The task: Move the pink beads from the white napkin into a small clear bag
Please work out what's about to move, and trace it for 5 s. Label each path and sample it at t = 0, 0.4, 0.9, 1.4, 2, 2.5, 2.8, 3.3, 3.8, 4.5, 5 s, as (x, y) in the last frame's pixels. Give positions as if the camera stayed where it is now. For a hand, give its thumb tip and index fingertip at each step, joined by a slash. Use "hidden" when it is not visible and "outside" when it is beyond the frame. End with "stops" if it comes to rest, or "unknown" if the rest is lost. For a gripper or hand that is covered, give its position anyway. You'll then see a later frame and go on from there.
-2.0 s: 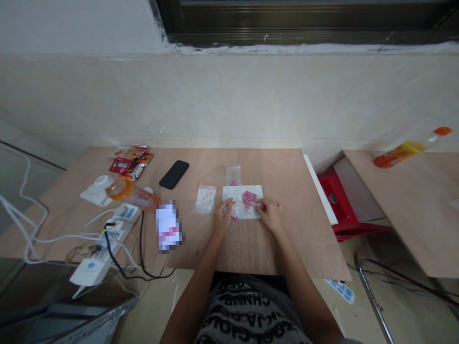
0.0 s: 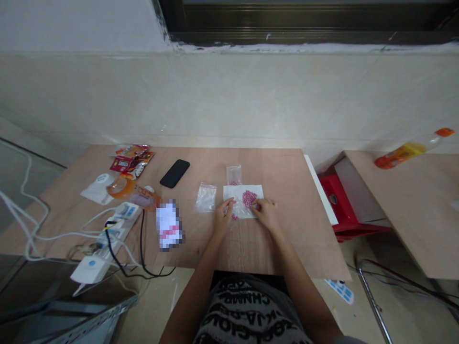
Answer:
left hand: (232, 202)/(234, 199) (231, 202)/(234, 199) (232, 202)/(234, 199) (231, 202)/(234, 199) (230, 202)/(233, 199) (230, 202)/(234, 199) (234, 203)/(234, 198) (248, 218)/(239, 197) (246, 215)/(237, 195) (237, 206)/(231, 197) (241, 207)/(230, 196)

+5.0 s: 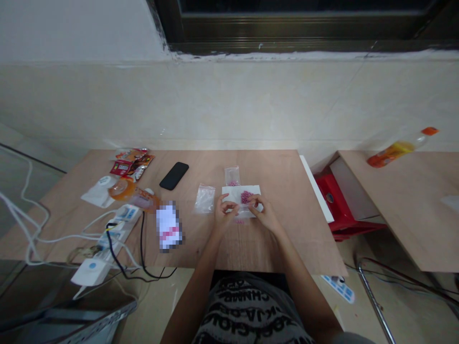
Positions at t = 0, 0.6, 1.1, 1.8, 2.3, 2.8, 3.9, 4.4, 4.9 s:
small clear zip bag: (242, 213) (244, 216) (243, 215) (232, 183) (233, 175) stops
small clear zip bag: (205, 199) (205, 199) (205, 199) (205, 199) (205, 199) (205, 199) (209, 190) (232, 203) (238, 206)
left hand: (239, 206)/(228, 196) (247, 210)/(240, 197) (243, 207)/(239, 195) (229, 177)/(225, 166) (230, 169)/(227, 159) (236, 178)/(236, 172) (216, 191)/(201, 184) (240, 208)/(232, 194) (243, 210)/(237, 198)
right hand: (249, 206)/(247, 202) (248, 209)/(244, 204) (249, 206)/(247, 202) (258, 202)/(259, 197) (257, 202)/(256, 201) (257, 203)/(255, 203) (256, 203)/(255, 204) (252, 205)/(253, 205) (247, 208)/(247, 207)

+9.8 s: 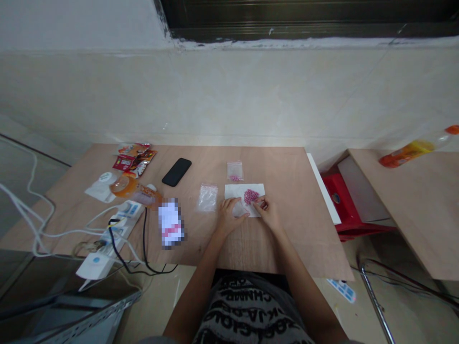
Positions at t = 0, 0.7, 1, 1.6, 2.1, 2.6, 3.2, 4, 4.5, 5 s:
small thin bead scoop: (256, 203) (258, 196) (258, 196) (254, 204) (257, 199) (259, 193) stops
right hand: (253, 203)/(256, 204) (259, 198)/(261, 202) (259, 198)/(261, 202) (252, 205)/(260, 209) (254, 200)/(254, 199) (258, 195)/(257, 194) (258, 199)/(257, 198) (247, 205)/(245, 206) (258, 195)/(257, 194) (258, 195)/(256, 193)

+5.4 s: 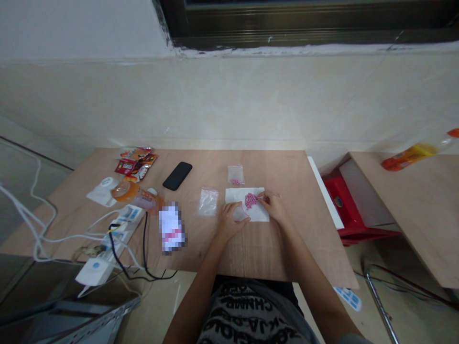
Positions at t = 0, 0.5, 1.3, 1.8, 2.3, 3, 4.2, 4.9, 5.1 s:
right hand: (257, 199)/(257, 198) (250, 209)/(250, 209) (256, 202)/(255, 204) (258, 199)/(257, 199) (258, 199)/(257, 200) (250, 210)/(248, 210) (257, 204)/(258, 205) (255, 204)/(256, 205) (252, 205)/(252, 207)

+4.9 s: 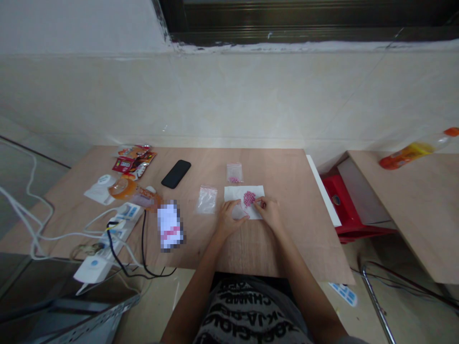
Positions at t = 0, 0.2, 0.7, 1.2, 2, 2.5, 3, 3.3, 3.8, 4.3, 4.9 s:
small clear zip bag: (239, 211) (239, 211) (239, 211) (238, 211) (238, 212) (239, 211) (239, 211) (240, 210) (246, 218) stops
left hand: (247, 216)/(241, 202) (246, 216)/(241, 202) (247, 216)/(241, 201) (247, 217)/(241, 202) (247, 216)/(241, 201) (247, 217)/(241, 202) (246, 217)/(241, 202) (246, 217)/(240, 201) (238, 206)/(237, 210) (245, 208)/(236, 206) (250, 209)/(241, 202)
right hand: (254, 202)/(254, 203) (251, 203)/(251, 205) (246, 207)/(245, 209) (258, 201)/(258, 200) (256, 201)/(256, 201) (253, 204)/(253, 206) (245, 209)/(245, 209) (245, 212)/(247, 212) (252, 205)/(253, 202) stops

